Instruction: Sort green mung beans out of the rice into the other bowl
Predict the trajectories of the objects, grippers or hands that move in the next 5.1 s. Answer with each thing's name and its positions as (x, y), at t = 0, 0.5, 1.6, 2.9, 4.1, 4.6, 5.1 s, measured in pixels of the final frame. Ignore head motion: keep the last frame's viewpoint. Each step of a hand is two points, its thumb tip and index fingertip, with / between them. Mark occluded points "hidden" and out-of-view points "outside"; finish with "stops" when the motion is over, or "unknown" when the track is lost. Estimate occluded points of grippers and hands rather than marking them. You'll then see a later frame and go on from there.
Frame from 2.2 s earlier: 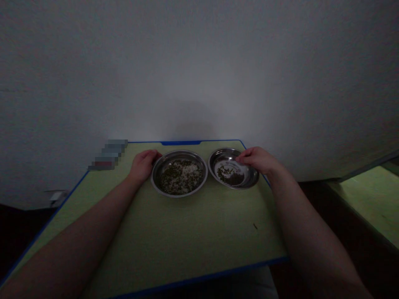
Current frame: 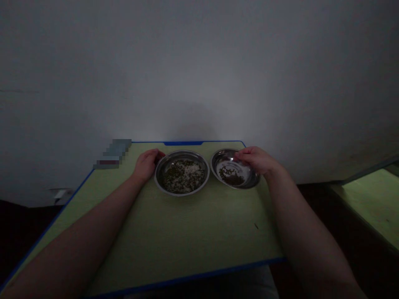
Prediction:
pinch of green mung beans: hidden hidden (185, 164) (227, 160) (237, 161) (232, 160) (222, 160)
right hand: (230, 156)/(235, 160) (235, 151)/(240, 159) (185, 168)/(185, 168) (221, 150)/(228, 155) (236, 148)/(232, 150) (230, 157)/(228, 151) (221, 162)/(217, 153)

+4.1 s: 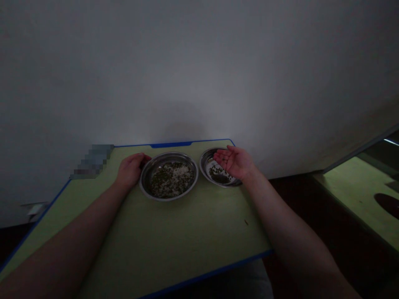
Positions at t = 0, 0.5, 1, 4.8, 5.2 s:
pinch of green mung beans: (225, 160) (220, 159) (210, 160) hidden hidden
right hand: (224, 147)/(220, 149) (218, 157)/(216, 150) (209, 162)/(205, 154) (221, 151)/(219, 165) (220, 151)/(218, 165)

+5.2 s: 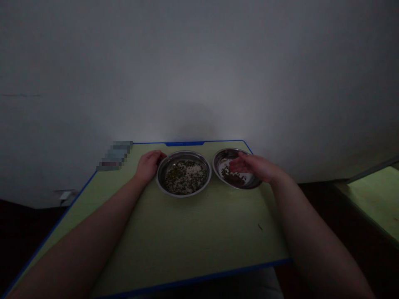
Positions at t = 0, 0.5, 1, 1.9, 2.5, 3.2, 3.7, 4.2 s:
pinch of green mung beans: hidden hidden (181, 167) (182, 162) (235, 161) hidden hidden hidden
right hand: (234, 152)/(230, 165) (232, 159)/(235, 164) (182, 170)/(180, 170) (176, 159)/(181, 167) (231, 163)/(236, 165) (233, 163)/(239, 169) (215, 167)/(219, 171) (173, 172)/(174, 170)

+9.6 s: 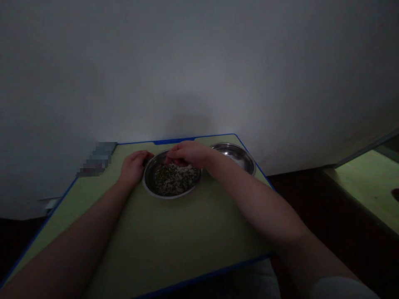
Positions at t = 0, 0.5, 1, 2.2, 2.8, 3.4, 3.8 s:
pinch of green mung beans: (168, 159) (226, 154) (235, 154) hidden hidden hidden hidden
right hand: (166, 156)/(168, 164) (221, 151)/(227, 153) (234, 153)/(232, 149) (229, 159)/(231, 161) (171, 167)/(167, 167) (165, 167)/(164, 168) (182, 160)/(184, 163)

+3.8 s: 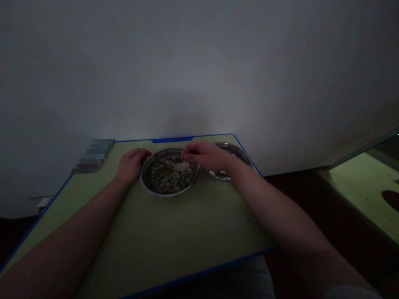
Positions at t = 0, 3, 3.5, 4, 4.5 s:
pinch of green mung beans: (183, 157) (229, 158) hidden hidden hidden
right hand: (180, 158)/(182, 161) (230, 159)/(226, 161) (214, 157)/(213, 158) (165, 160)/(168, 156) (162, 182)/(165, 181)

